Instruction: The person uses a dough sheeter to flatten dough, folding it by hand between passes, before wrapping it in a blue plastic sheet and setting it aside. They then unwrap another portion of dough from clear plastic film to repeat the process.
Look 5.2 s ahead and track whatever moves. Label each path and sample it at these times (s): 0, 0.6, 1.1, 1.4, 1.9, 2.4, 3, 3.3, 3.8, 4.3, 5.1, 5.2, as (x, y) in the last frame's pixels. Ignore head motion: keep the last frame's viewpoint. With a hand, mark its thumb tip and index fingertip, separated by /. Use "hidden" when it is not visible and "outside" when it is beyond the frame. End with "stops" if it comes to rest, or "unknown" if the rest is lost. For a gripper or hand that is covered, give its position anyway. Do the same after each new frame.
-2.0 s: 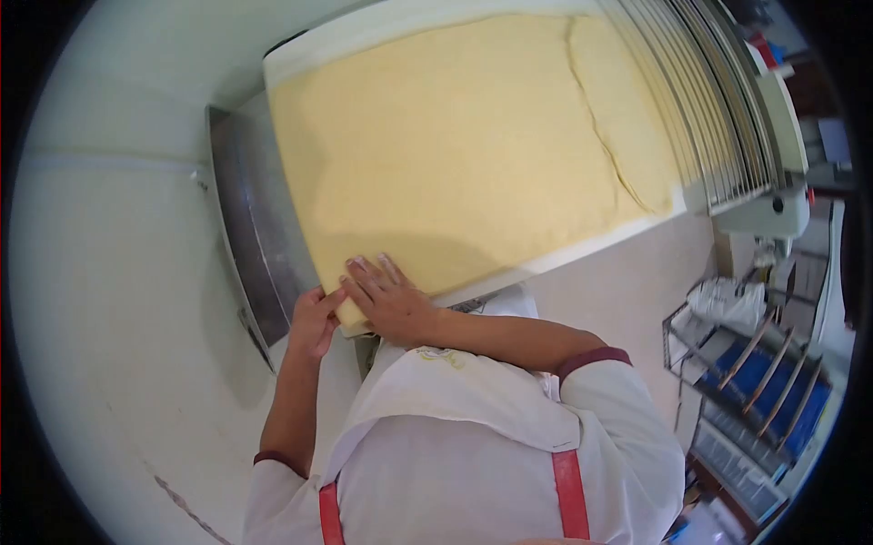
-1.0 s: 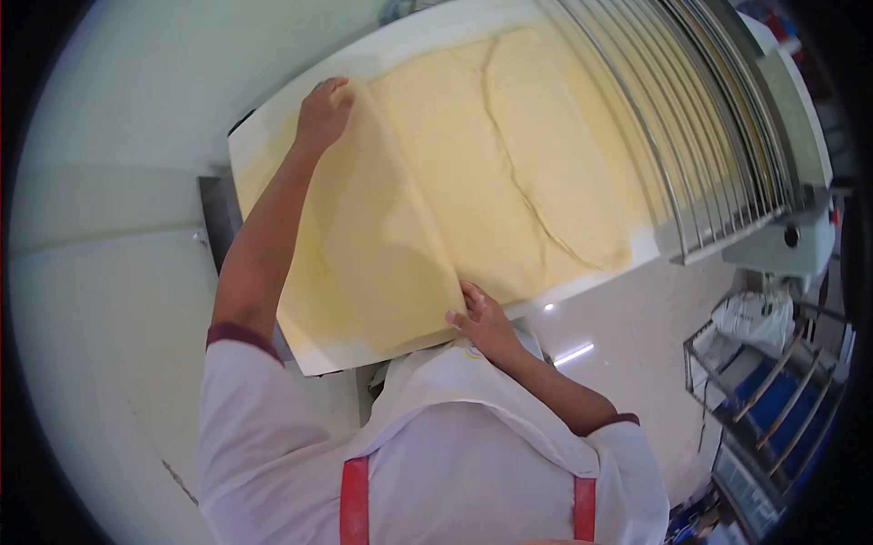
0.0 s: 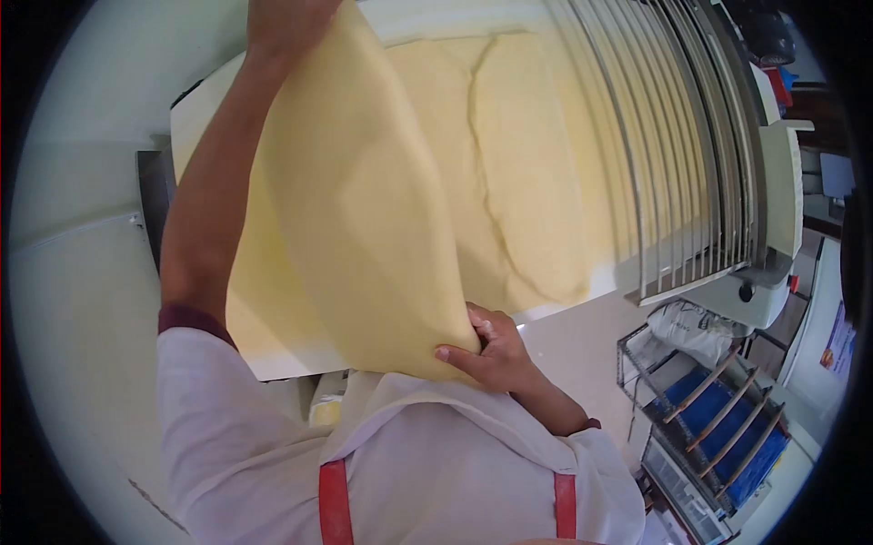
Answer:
large yellow dough sheet: (402, 198) (453, 185) (461, 194) (457, 205) (453, 181) (442, 167) (457, 158) (467, 170) (464, 188) (470, 190) (467, 21) (400, 10)
left hand: outside (556, 23)/(523, 13) (549, 30)/(527, 8) (585, 136)/(570, 85) (600, 246)/(582, 197) (542, 224)/(512, 181) (400, 242)/(355, 207) (414, 322)/(369, 279) (442, 53)/(423, 25) (546, 53)/(536, 42) outside (118, 138)/(110, 99)
right hand: (438, 349)/(431, 308) (580, 288)/(566, 265) (589, 315)/(576, 286) (592, 309)/(586, 287) (812, 217)/(812, 204) (790, 214)/(785, 211) (622, 251)/(623, 233) (711, 350)/(713, 340) (581, 301)/(593, 286) (577, 295)/(585, 278) (723, 208)/(737, 138) (693, 202)/(717, 135)

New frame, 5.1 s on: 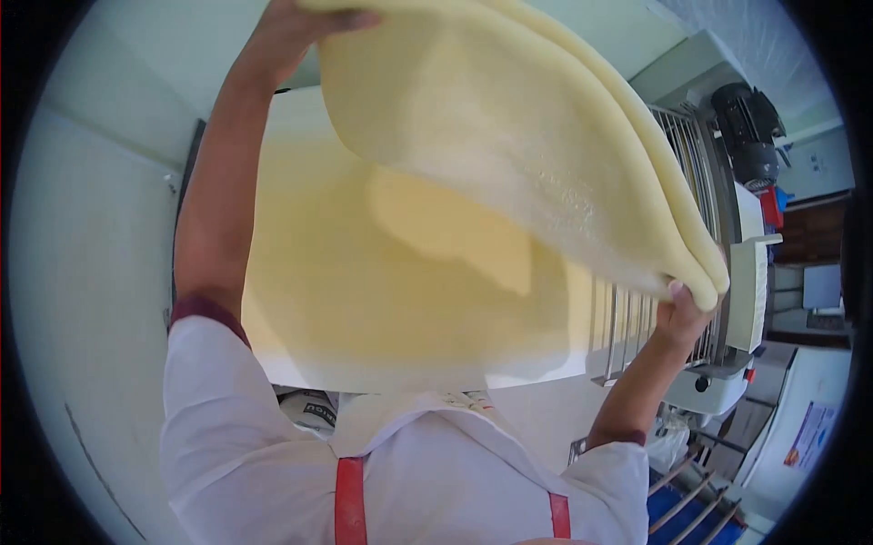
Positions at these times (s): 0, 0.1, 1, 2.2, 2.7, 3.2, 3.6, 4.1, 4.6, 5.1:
large yellow dough sheet: (525, 136) (481, 111) (445, 236) (456, 239) (441, 226) (476, 210) stops
left hand: (383, 13)/outside (301, 103)/(295, 66) (407, 303)/(401, 265) (565, 334)/(569, 294) (592, 326)/(588, 292) (601, 448)/(593, 445) (690, 425)/(686, 420) (704, 413)/(698, 409) stops
right hand: (668, 283)/(687, 243) (651, 283)/(674, 241) (411, 301)/(419, 258) (592, 346)/(605, 327) (748, 352)/(742, 347) (740, 340)/(731, 333) (748, 346)/(739, 338) (748, 352)/(741, 346) (746, 370)/(748, 357) (731, 406)/(736, 405)

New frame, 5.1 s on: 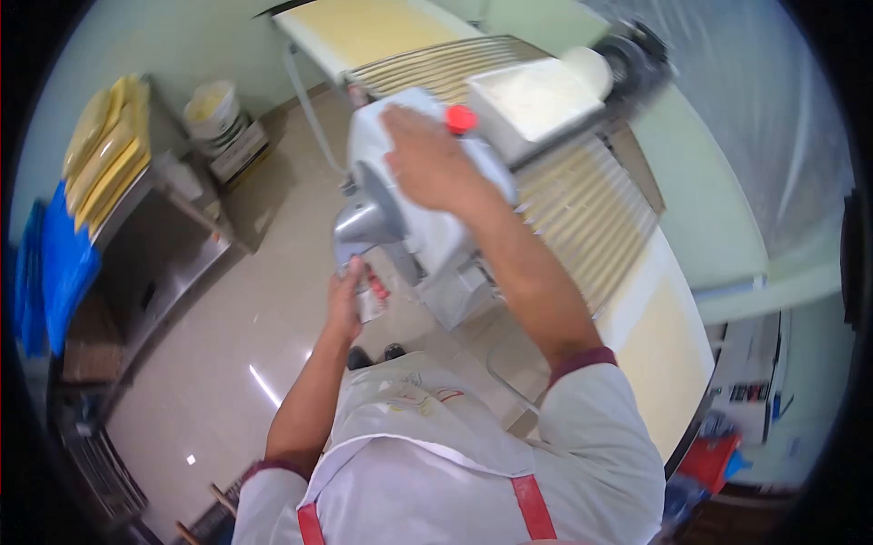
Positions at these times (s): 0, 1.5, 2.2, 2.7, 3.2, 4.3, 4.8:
large yellow dough sheet: (552, 191) (552, 191) (594, 229) (597, 214) stops
left hand: (357, 259)/(371, 276) (361, 263)/(367, 273) (355, 259)/(359, 266) (358, 259)/(362, 268) (365, 257)/(369, 266) (365, 247)/(361, 248) (361, 245)/(357, 249)
right hand: (391, 155)/(392, 115) (401, 209)/(397, 160) (571, 302)/(589, 265) (603, 275)/(616, 261) (528, 197)/(511, 190) (440, 183)/(436, 155) (421, 173)/(415, 150)

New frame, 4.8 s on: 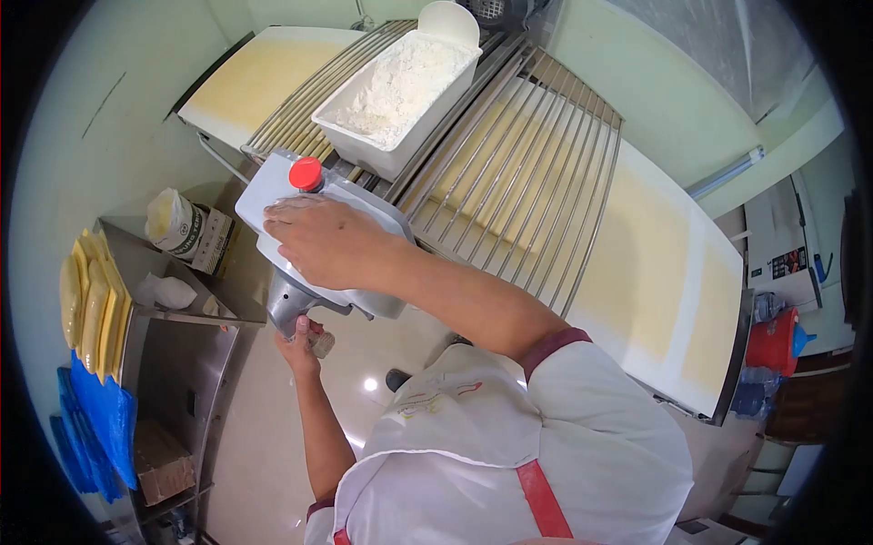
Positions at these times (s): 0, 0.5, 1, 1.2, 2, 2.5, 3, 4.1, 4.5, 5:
large yellow dough sheet: (498, 170) (498, 170) (498, 170) (498, 170) (498, 170) (498, 170) (546, 191) (258, 96) stops
right hand: (286, 253)/(276, 230) (254, 233)/(238, 210) (237, 203)/(257, 187) (240, 198)/(263, 184) (223, 201)/(251, 181) (563, 253)/(573, 226) (619, 195)/(626, 184) (438, 241)/(443, 215) (421, 210)/(401, 211) (427, 207)/(406, 209)

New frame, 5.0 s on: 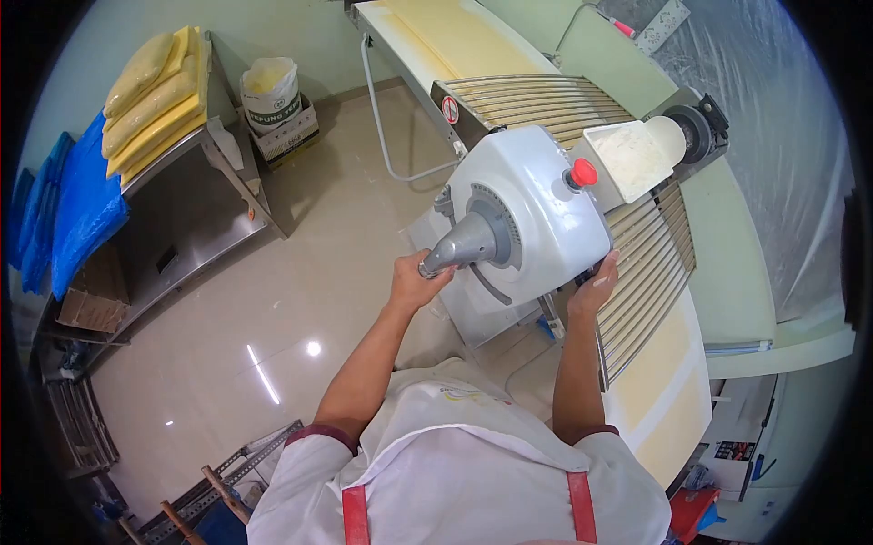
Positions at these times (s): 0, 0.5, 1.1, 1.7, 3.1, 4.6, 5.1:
large yellow dough sheet: (471, 48) (471, 48) (471, 48) (522, 94) (665, 358) stops
left hand: (453, 268)/(442, 265) (453, 270)/(445, 262) (381, 146)/(379, 139) (466, 78)/(467, 74) (453, 279)/(442, 274) (451, 270)/(441, 263) (444, 263)/(435, 252)
right hand: (616, 253)/(592, 243) (612, 248)/(615, 233) (617, 228)/(608, 221) (613, 250)/(607, 254) (474, 130)/(493, 133) (505, 124)/(527, 98) (584, 242)/(593, 216)

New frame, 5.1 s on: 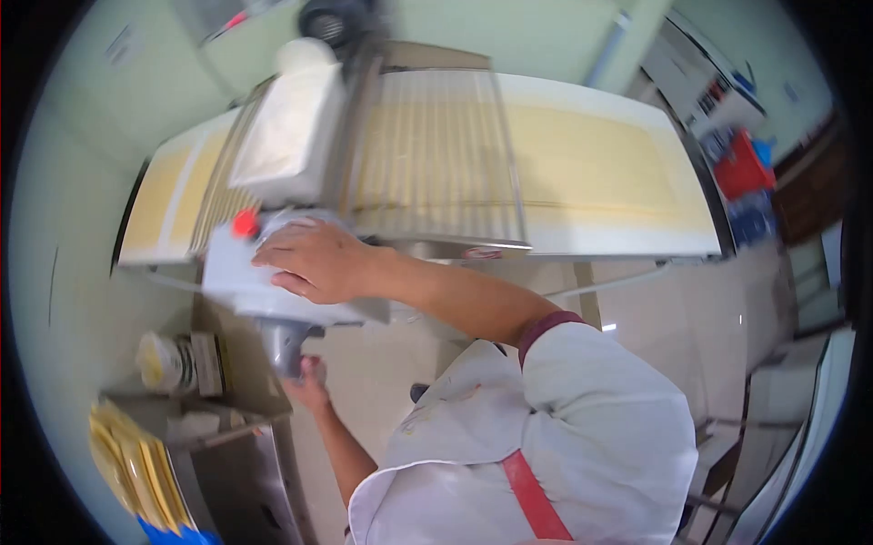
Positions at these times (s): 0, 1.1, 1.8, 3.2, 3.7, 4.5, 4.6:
large yellow dough sheet: (532, 163) (444, 153) (183, 205) stops
gray metal sheeter adjustment lever: (284, 347) (272, 369) (280, 349) (289, 343) stops
left hand: (304, 358)/(298, 354) (265, 377)/(269, 365) (276, 355)/(285, 359) (310, 357)/(300, 360) (307, 357)/(302, 364) (307, 356)/(296, 359) (305, 355)/(297, 356)
right hand: (288, 273)/(270, 249) (519, 138)/(514, 115) (519, 141)/(516, 118) (276, 267)/(256, 232) (259, 290)/(224, 260) (318, 224)/(308, 207) (322, 226)/(312, 206)

